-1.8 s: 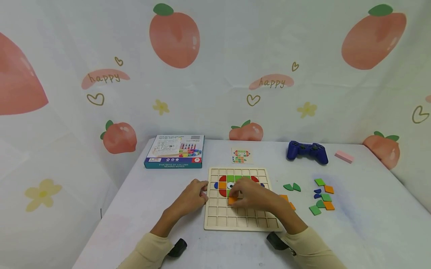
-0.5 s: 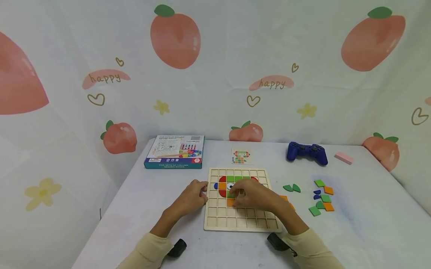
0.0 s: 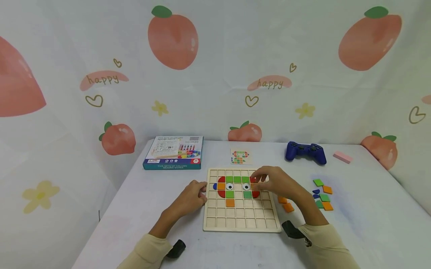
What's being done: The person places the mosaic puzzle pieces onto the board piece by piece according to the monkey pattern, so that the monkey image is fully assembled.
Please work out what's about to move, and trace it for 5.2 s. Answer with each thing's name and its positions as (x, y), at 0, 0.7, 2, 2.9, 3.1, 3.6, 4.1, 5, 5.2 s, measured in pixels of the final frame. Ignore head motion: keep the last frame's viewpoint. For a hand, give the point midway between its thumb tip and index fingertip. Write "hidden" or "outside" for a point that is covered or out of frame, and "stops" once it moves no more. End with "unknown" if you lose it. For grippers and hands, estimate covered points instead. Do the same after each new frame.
orange square tile: (327, 190) (327, 190) (327, 190) (327, 188) (327, 187) (308, 180) (279, 182) (248, 196) (244, 199)
right hand: (252, 183) (288, 176) (330, 187) (328, 189) (328, 188) (306, 183) (278, 185) (245, 199) (242, 203)

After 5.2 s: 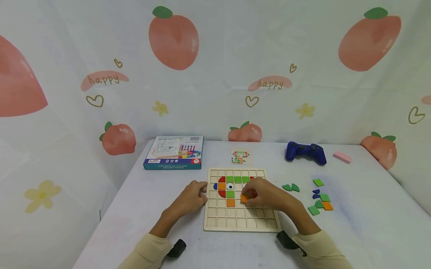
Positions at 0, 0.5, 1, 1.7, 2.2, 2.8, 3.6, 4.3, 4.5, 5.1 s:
orange square tile: (327, 205) (327, 205) (327, 205) (327, 205) hidden hidden (330, 208) (324, 205) (315, 202) (285, 199)
right hand: (242, 202) (238, 205) (238, 206) (250, 200) (281, 199) (312, 202) (329, 208) (323, 207) (313, 205) (283, 202)

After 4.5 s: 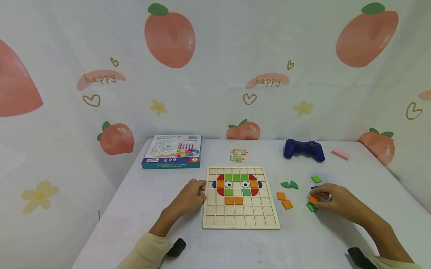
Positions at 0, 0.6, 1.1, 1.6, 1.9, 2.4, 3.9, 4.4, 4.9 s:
orange square tile: (314, 200) (284, 196) (262, 198) (249, 200) (246, 203) (242, 209) stops
right hand: (312, 202) (282, 199) (259, 202) (248, 203) (244, 207) (239, 213) (249, 200) (266, 193) (274, 194)

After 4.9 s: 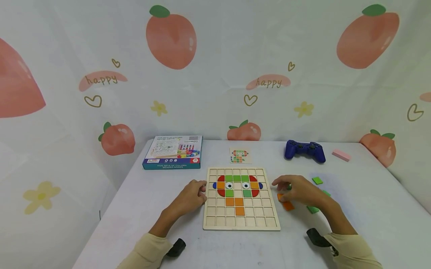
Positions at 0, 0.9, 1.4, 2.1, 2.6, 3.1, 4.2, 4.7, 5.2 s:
orange square tile: (281, 197) (281, 194) (275, 194) (258, 202) (247, 212) (241, 219) stops
right hand: (275, 195) (280, 196) (273, 197) (255, 205) (244, 216) (240, 223) (241, 220) (257, 203) (282, 189)

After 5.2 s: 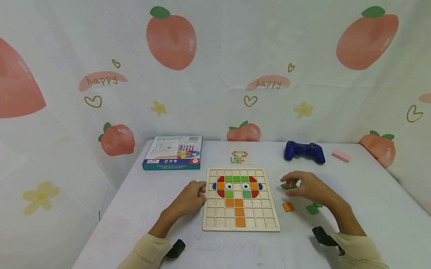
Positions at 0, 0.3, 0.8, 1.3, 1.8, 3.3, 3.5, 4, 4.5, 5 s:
green square tile: (325, 196) (325, 196) (325, 196) (325, 196) (326, 195) (299, 188) (292, 188) (273, 189) (260, 194) (247, 203)
right hand: (282, 190) (297, 187) (316, 190) (323, 194) (325, 195) (298, 190) (292, 192) (272, 192) (259, 197) (246, 204)

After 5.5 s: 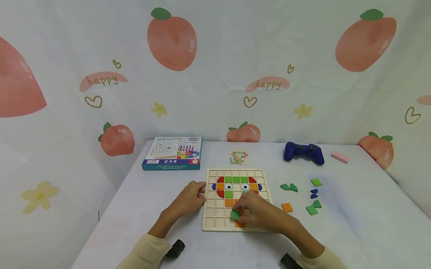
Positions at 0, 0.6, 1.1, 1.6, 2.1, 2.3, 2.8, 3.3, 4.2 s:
green square tile: (235, 214) (230, 221) stops
right hand: (233, 218) (228, 224) (228, 225) (231, 220) (249, 203) (257, 200) (277, 197) (292, 201) (307, 206)

